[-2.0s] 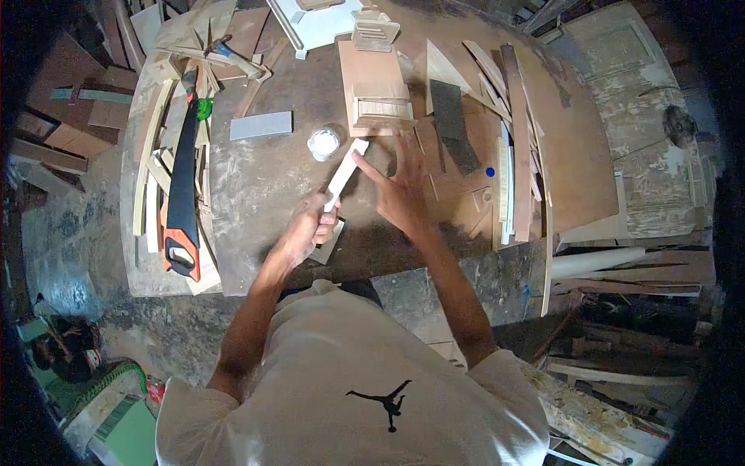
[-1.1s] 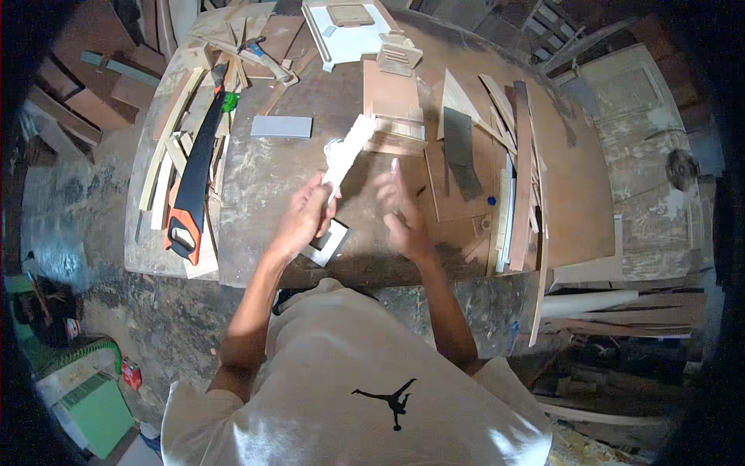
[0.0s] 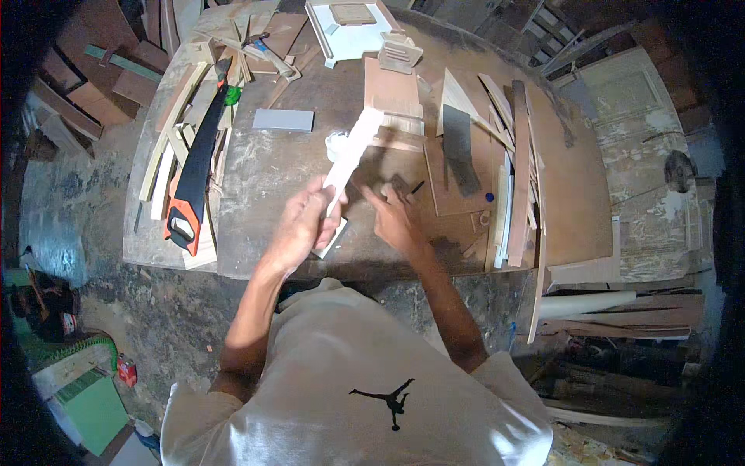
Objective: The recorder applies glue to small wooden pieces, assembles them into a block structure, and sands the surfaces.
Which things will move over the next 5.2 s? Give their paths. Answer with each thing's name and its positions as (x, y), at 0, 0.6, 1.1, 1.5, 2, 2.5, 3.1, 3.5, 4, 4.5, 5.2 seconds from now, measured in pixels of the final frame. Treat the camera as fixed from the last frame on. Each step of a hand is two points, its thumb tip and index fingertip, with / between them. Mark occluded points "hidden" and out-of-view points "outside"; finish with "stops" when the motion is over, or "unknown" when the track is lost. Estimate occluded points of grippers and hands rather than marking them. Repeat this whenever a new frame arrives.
flat white glue spreader stick: (353, 151) (337, 161) (333, 155) stops
square wooden frame with square hole: (332, 238) (332, 238) (332, 238) (332, 238) (332, 238) (318, 226) (319, 224) (308, 221) (280, 213) stops
square plywood panel with one gray face: hidden (315, 226) (315, 226) (315, 226) (315, 226) (315, 226) (315, 226) (315, 226) (307, 211) (298, 217) (298, 217)
left hand: (329, 187)/(341, 199) (335, 160)/(344, 161) (282, 157)/(299, 171) (269, 143)/(332, 137) (249, 162)/(285, 151) (294, 207)/(298, 207) (293, 211)/(303, 216) (281, 214)/(292, 216) (252, 234)/(259, 208) (261, 243)/(260, 207) (261, 240)/(257, 205)
right hand: (388, 211)/(363, 178) (372, 241)/(380, 196) (386, 235)/(375, 179) (320, 241)/(298, 193) (314, 230)/(275, 202) (343, 251)/(353, 240) (341, 236)/(356, 227) (335, 228)/(349, 217) (310, 216)/(321, 202) (308, 214)/(320, 199) (307, 209)/(317, 194)

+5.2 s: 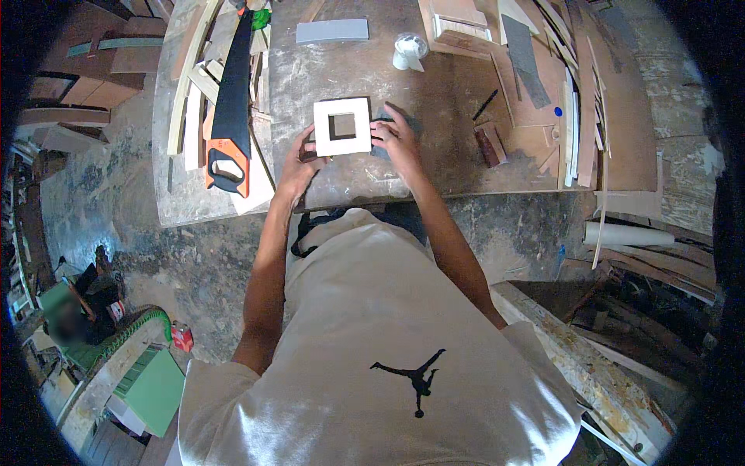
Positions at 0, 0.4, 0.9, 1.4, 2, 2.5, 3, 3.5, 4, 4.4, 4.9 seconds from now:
square wooden frame with square hole: (342, 126) (339, 122) (339, 122) (337, 124) (334, 122) (334, 120) (333, 118) stops
left hand: (326, 164)/(315, 126) (321, 164)/(313, 123) (316, 158)/(312, 125) (285, 163)/(291, 157) (305, 158)/(305, 136) (311, 154)/(318, 133) (311, 154)/(317, 132) (311, 148)/(316, 131) (337, 168)/(305, 124) (333, 167)/(305, 123) (323, 168)/(308, 141)
right hand: (377, 123)/(384, 107) (373, 118)/(380, 103) (370, 120)/(376, 104) (397, 145)/(439, 122) (336, 131)/(341, 102) (330, 131)/(329, 113) (359, 125)/(360, 104) (357, 126)/(356, 99) (363, 135)/(359, 112) (368, 144)/(364, 124) (397, 150)/(421, 105)

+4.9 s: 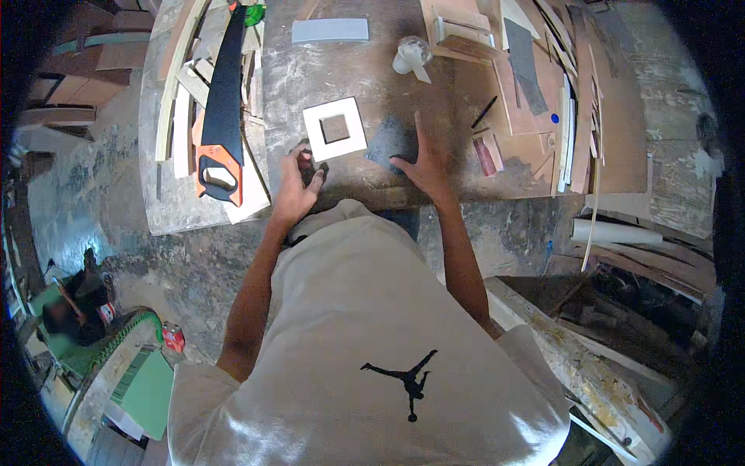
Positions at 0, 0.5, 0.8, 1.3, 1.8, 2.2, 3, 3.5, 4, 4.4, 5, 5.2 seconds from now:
square plywood panel with one gray face: (391, 143) (394, 147) (368, 152) (339, 145) (332, 124) (335, 117) (335, 118) (333, 122) (335, 126) stops
left hand: (320, 174)/(305, 147) (311, 167)/(305, 149) (326, 159)/(331, 157) (312, 154)/(315, 149) (308, 144)/(309, 141) (311, 140)/(309, 138) (310, 141)/(306, 141) (310, 140)/(305, 138) (312, 138)/(305, 133) (332, 136)/(342, 118) (344, 147)/(354, 128) (344, 147)/(354, 128)
right hand: (395, 157)/(422, 113) (410, 150)/(427, 103) (390, 170)/(384, 146) (370, 172)/(378, 145) (366, 140)/(377, 116) (365, 139)/(376, 119) (364, 138)/(376, 119) (364, 138)/(373, 119) (361, 135)/(370, 115) (359, 132)/(369, 113) (357, 137)/(367, 114) (357, 143)/(368, 115)

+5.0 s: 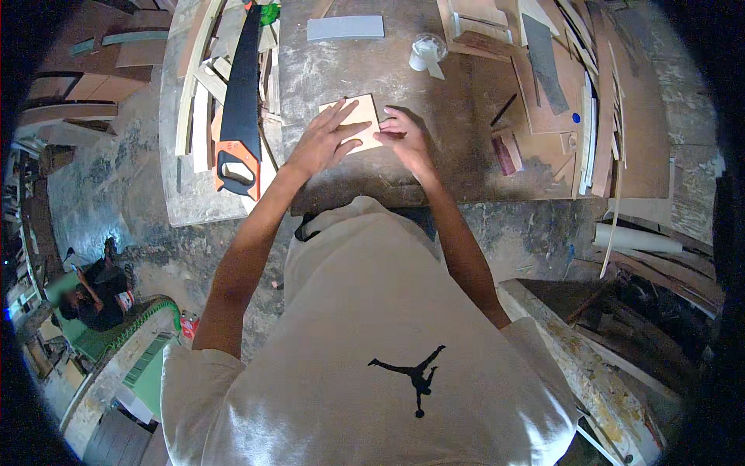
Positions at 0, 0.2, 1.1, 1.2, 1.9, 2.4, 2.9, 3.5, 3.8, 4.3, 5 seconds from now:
left hand: (359, 144)/(369, 125) (360, 144)/(369, 125) (359, 143)/(369, 125) (359, 143)/(369, 125) (359, 145)/(370, 126) (359, 144)/(371, 125) (357, 142)/(370, 123) (348, 139)/(372, 120) (354, 136)/(372, 120) (402, 149)/(370, 122) (396, 147)/(365, 121)
right hand: (373, 134)/(383, 111) (373, 140)/(384, 112) (382, 116)/(377, 95) (382, 115)/(376, 96) (378, 110)/(371, 97) (390, 143)/(379, 124) (396, 172)/(389, 150) (371, 176)/(358, 154) (374, 169)/(360, 153) (363, 120)/(335, 116) (339, 109)/(326, 91)

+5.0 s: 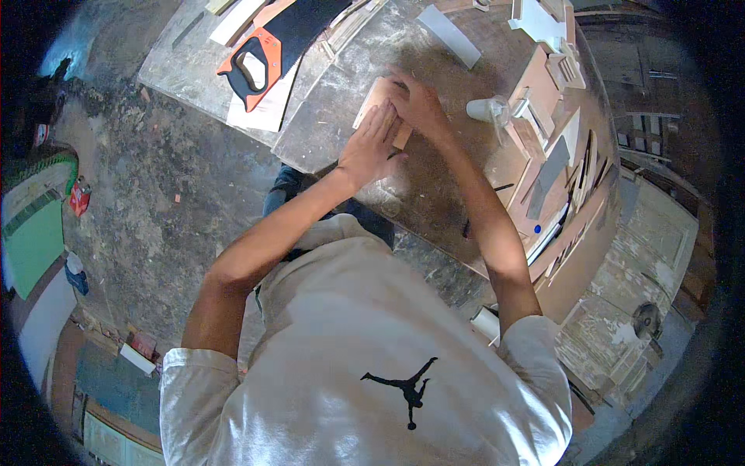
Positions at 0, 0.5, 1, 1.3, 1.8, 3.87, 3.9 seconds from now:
left hand: (405, 157)/(397, 116) (401, 157)/(390, 122) (403, 156)/(390, 130) (403, 155)/(387, 126) (404, 155)/(399, 111) (377, 139)/(398, 114) (378, 139)/(398, 114)
right hand: (388, 90)/(390, 67) (386, 111)/(363, 94) (362, 124)/(345, 99) (378, 118)/(363, 108) (398, 92)/(376, 75) (419, 110)/(409, 95) (422, 111)/(410, 96)

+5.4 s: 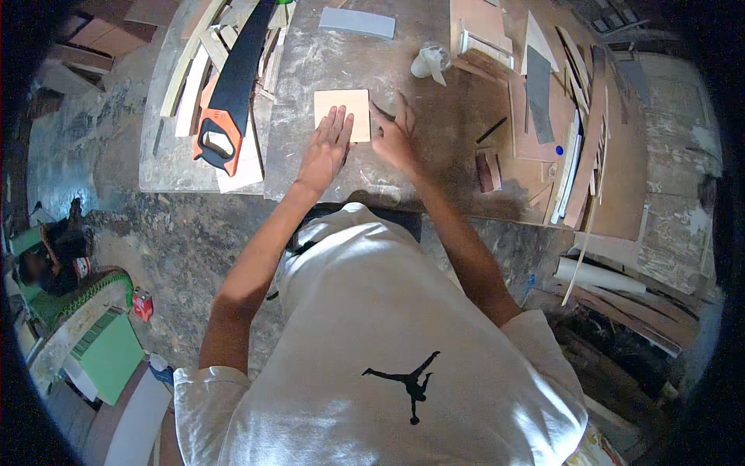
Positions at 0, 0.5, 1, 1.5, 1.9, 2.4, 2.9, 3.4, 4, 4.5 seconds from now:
square wooden frame with square hole: hidden hidden hidden hidden hidden hidden (347, 104) (360, 144) stops
square plywood panel with one gray face: (342, 115) (338, 115) (342, 117) (343, 117) (344, 116) (329, 120) (346, 130) (360, 144) stops
left hand: (349, 143)/(350, 115) (339, 145)/(348, 117) (330, 132)/(352, 119) (336, 128)/(356, 114) (318, 113)/(312, 108) (308, 122)/(303, 114) (323, 134)/(318, 118) (314, 155)/(322, 142) (340, 156)/(343, 121) (338, 161)/(341, 126)
right hand: (378, 134)/(369, 103) (374, 183)/(372, 139) (322, 172)/(364, 150) (317, 184)/(326, 153) (379, 124)/(392, 102) (357, 124)/(367, 103) (367, 137)/(386, 106) (400, 165)/(396, 139) (383, 162)/(396, 123) (385, 167)/(391, 124)

